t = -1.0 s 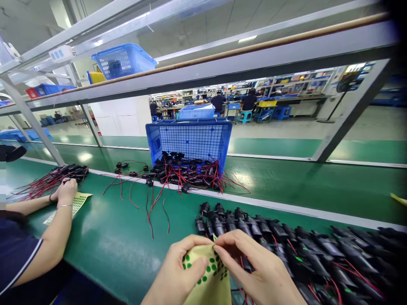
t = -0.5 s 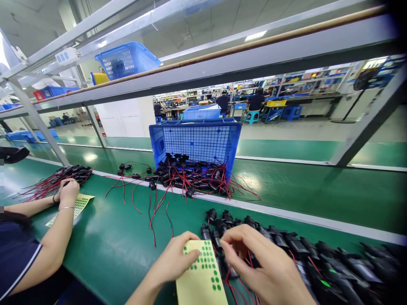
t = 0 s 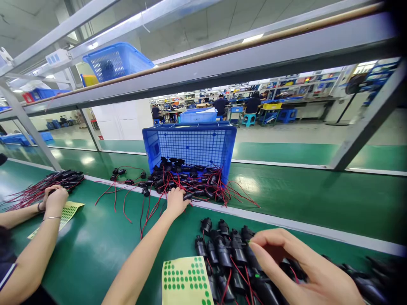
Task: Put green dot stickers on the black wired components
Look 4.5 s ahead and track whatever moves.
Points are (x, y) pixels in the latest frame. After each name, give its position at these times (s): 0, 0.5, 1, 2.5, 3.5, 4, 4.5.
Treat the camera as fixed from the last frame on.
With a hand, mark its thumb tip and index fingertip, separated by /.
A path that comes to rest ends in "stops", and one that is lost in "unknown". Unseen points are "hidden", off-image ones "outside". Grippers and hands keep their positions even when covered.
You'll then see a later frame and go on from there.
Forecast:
black wired component: (185, 197) (211, 260) (221, 283) outside (223, 283) stops
green dot sticker: (249, 244) (241, 273) (233, 296) hidden (222, 292) hidden hidden
left hand: (192, 194)/(189, 190) (220, 273)/(220, 257) (233, 301)/(228, 276) outside/(236, 302) (221, 296)/(234, 268) (220, 292)/(234, 271) (223, 296)/(233, 269)
right hand: (254, 245)/(256, 252) (240, 264)/(246, 282) (234, 284)/outside unknown

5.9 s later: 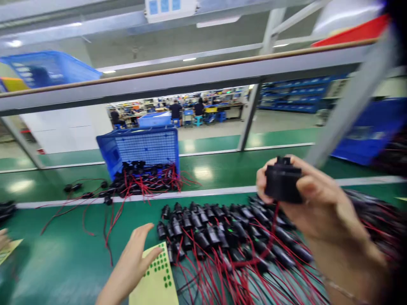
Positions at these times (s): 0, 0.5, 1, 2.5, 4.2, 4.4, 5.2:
yellow sheet of green dot stickers: (155, 284) (152, 281) (147, 298) (148, 278) (134, 276) stops
black wired component: (284, 182) (304, 220) hidden hidden hidden hidden hidden
black wired component: hidden hidden hidden hidden (131, 139) (125, 171) (159, 258)
green dot sticker: hidden hidden hidden hidden (186, 206) (184, 211) (167, 260)
left hand: (159, 246)/(155, 227) (147, 260)/(148, 251) (148, 263)/(150, 250) (151, 247)/(147, 253) (139, 136)/(137, 134) (138, 165)/(132, 167) (165, 258)/(163, 249)
right hand: (296, 170)/(268, 174) (294, 199)/(289, 190) (222, 211)/(223, 211) (156, 244)/(155, 251) (187, 205)/(190, 211) (183, 209)/(187, 218) (167, 254)/(172, 265)

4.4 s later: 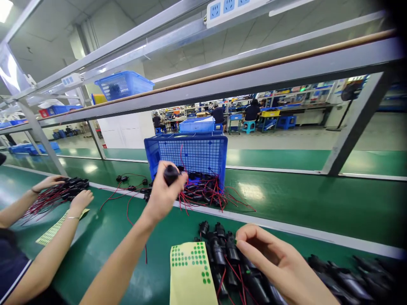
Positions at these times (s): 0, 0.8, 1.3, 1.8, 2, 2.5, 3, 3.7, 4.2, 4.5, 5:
black wired component: (172, 175) (201, 285) (201, 287) (200, 293) outside (207, 277) (206, 284) (204, 285) (202, 284) (203, 287) (209, 290)
green dot sticker: (237, 240) (211, 293) (210, 291) (209, 289) (209, 288) (208, 286) hidden hidden (201, 295) (204, 297) (208, 300)
left hand: (185, 172)/(178, 172) (209, 289)/(205, 275) (210, 293)/(207, 277) (211, 300)/(209, 286) outside/(215, 299) outside/(210, 261) (203, 293)/(212, 272) (205, 301)/(210, 275) (200, 301)/(208, 274) (199, 298)/(207, 276) outside/(212, 276)
right hand: (236, 237)/(239, 250) (212, 286)/(218, 304) (212, 283)/outside (213, 295)/(205, 282) (215, 302)/(203, 272) (211, 281)/(199, 262) (210, 287)/(194, 276) (208, 286)/(192, 265) (206, 283)/(193, 265) (204, 289)/(192, 266) (210, 300)/(192, 273)

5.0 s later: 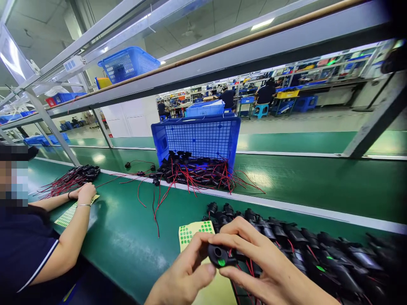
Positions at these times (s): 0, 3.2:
yellow sheet of green dot stickers: (205, 264) (223, 276)
left hand: (217, 268)/(224, 245) (222, 274)/(215, 240)
right hand: (222, 263)/(206, 241) (262, 256)/(258, 260)

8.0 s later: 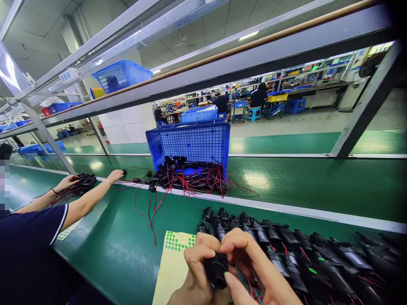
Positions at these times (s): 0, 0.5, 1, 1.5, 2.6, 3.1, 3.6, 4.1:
yellow sheet of green dot stickers: (174, 271) (174, 271) (174, 271) (174, 271) (174, 271) (174, 271) (174, 271) (184, 285)
black wired component: (217, 270) (214, 259) (218, 255) (218, 260) (220, 268) (283, 247) (249, 281) (240, 282)
green dot sticker: hidden (220, 263) (217, 263) hidden (230, 272) (301, 237) hidden hidden
left hand: (224, 270)/(215, 259) (224, 289)/(215, 239) (221, 265)/(229, 243) (219, 267)/(226, 249) (220, 276)/(230, 250) unknown
right hand: (230, 267)/(221, 258) (221, 265)/(203, 247) (221, 255)/(219, 246) (218, 263)/(216, 251) (230, 270)/(207, 249) (277, 232)/(272, 232) (238, 274)/(249, 285) (229, 275)/(240, 279)

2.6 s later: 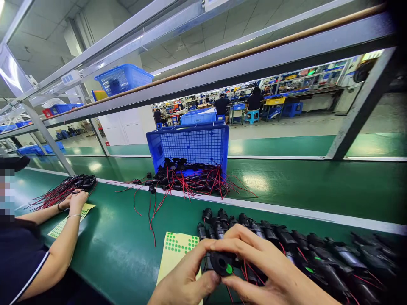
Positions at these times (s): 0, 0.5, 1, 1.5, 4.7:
yellow sheet of green dot stickers: (178, 266) (178, 266) (178, 266) (184, 284) (172, 269)
black wired component: (219, 265) (279, 243) (248, 281) (239, 281) hidden
green dot sticker: (229, 269) (296, 234) hidden hidden hidden
right hand: (229, 268)/(207, 247) (273, 229)/(269, 230) (237, 274)/(249, 285) (229, 275)/(239, 279) (231, 253)/(232, 267)

